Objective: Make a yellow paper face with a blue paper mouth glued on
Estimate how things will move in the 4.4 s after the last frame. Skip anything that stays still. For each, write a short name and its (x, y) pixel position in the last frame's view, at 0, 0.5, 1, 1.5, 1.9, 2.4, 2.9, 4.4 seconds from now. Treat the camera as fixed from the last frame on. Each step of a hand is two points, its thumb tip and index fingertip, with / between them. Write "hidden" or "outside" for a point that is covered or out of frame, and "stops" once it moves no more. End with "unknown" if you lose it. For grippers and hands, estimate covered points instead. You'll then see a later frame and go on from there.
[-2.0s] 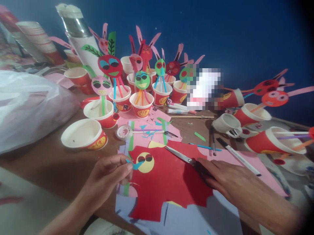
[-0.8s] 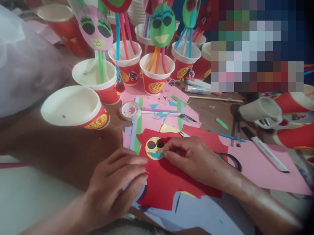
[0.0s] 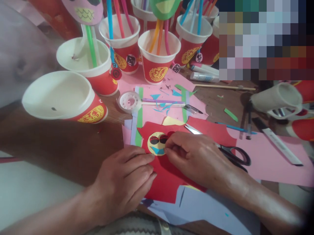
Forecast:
right hand: (172, 148)/(170, 152) (171, 149)/(169, 152) (169, 150)/(170, 154) (169, 151)/(171, 155) (180, 142)/(181, 146) (177, 158)/(171, 157) stops

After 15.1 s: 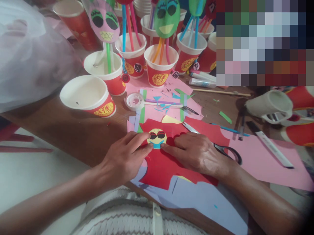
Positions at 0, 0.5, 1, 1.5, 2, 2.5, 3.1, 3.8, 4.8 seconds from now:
blue paper mouth: (157, 146) (157, 145) (157, 145) (156, 146) (157, 145) (157, 137) (159, 136) (156, 141) (159, 142)
round yellow paper face: (157, 138) (157, 138) (157, 138) (157, 138) (157, 138) (157, 138) (157, 138) (157, 138) (160, 144)
left hand: (143, 150)/(152, 146) (143, 150)/(151, 148) (143, 149)/(152, 147) (140, 150)/(152, 147) (129, 138)/(142, 138) (142, 125)/(157, 126) (155, 123)/(168, 126) (150, 124)/(161, 128) (155, 134)/(174, 132)
right hand: (171, 150)/(165, 148) (171, 150)/(165, 148) (172, 150)/(165, 148) (171, 150)/(165, 148) (171, 150)/(164, 147) (169, 148)/(161, 141) (170, 142)/(166, 142) (170, 147)/(166, 147) (165, 155)/(163, 152)

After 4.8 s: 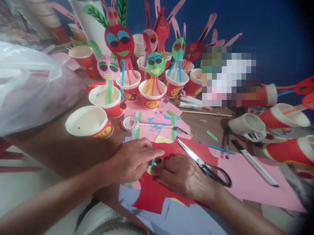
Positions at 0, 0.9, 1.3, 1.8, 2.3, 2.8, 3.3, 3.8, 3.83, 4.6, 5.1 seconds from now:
blue paper mouth: (153, 163) (167, 155) (174, 150) (169, 148) (167, 151) (165, 143) (166, 140) (176, 174) (176, 175) (169, 151) (171, 147)
white glue tube: (190, 106) (190, 106) (190, 106) (190, 106) (190, 106) (185, 104) (178, 127) (175, 147) (174, 148) (160, 131) (162, 132)
small clear glue cap: hidden hidden hidden hidden hidden hidden (169, 122) (185, 136) (184, 137) (190, 128) (194, 123)
left hand: (148, 156)/(165, 154) (152, 158)/(164, 154) (174, 152)/(171, 151) (168, 149)/(171, 149) (168, 149)/(166, 155) (162, 142)/(163, 143) (163, 136)/(163, 138) (172, 167)/(177, 174) (173, 167)/(178, 175) (168, 146)/(165, 148) (169, 140)/(169, 146)
right hand: (158, 177)/(157, 173) (168, 167)/(166, 172) (178, 148)/(175, 154) (172, 148)/(170, 155) (169, 153)/(169, 160) (191, 105)/(190, 103) (186, 129)/(180, 125) (184, 141)/(176, 142) (183, 142)/(175, 143) (191, 124)/(188, 122) (167, 152)/(172, 146)

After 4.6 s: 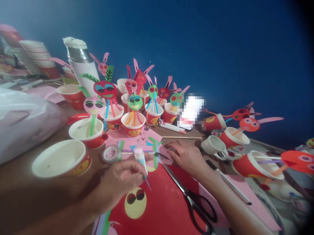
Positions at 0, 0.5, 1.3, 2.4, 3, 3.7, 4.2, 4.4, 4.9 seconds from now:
blue paper mouth: (147, 183) (146, 178) (147, 182) (149, 181) (150, 180) (151, 180) (149, 168) (150, 169) (146, 170)
white glue tube: (141, 161) (142, 161) (143, 163) (144, 163) (143, 161) (144, 162) (180, 150) (170, 164) (161, 174)
left hand: (146, 177)/(145, 180) (145, 171)/(145, 177) (145, 176)/(147, 182) (146, 175)/(149, 182) (147, 175)/(149, 180) (147, 173)/(151, 178) (149, 166)/(147, 168) (150, 168)/(149, 169) (148, 171)/(153, 168)
right hand: (170, 149)/(168, 148) (146, 183)/(152, 177) (152, 172)/(150, 186) (156, 167)/(152, 192) (153, 170)/(153, 192) (156, 167)/(148, 185) (182, 149)/(182, 145) (171, 169)/(172, 156) (158, 182)/(154, 172)

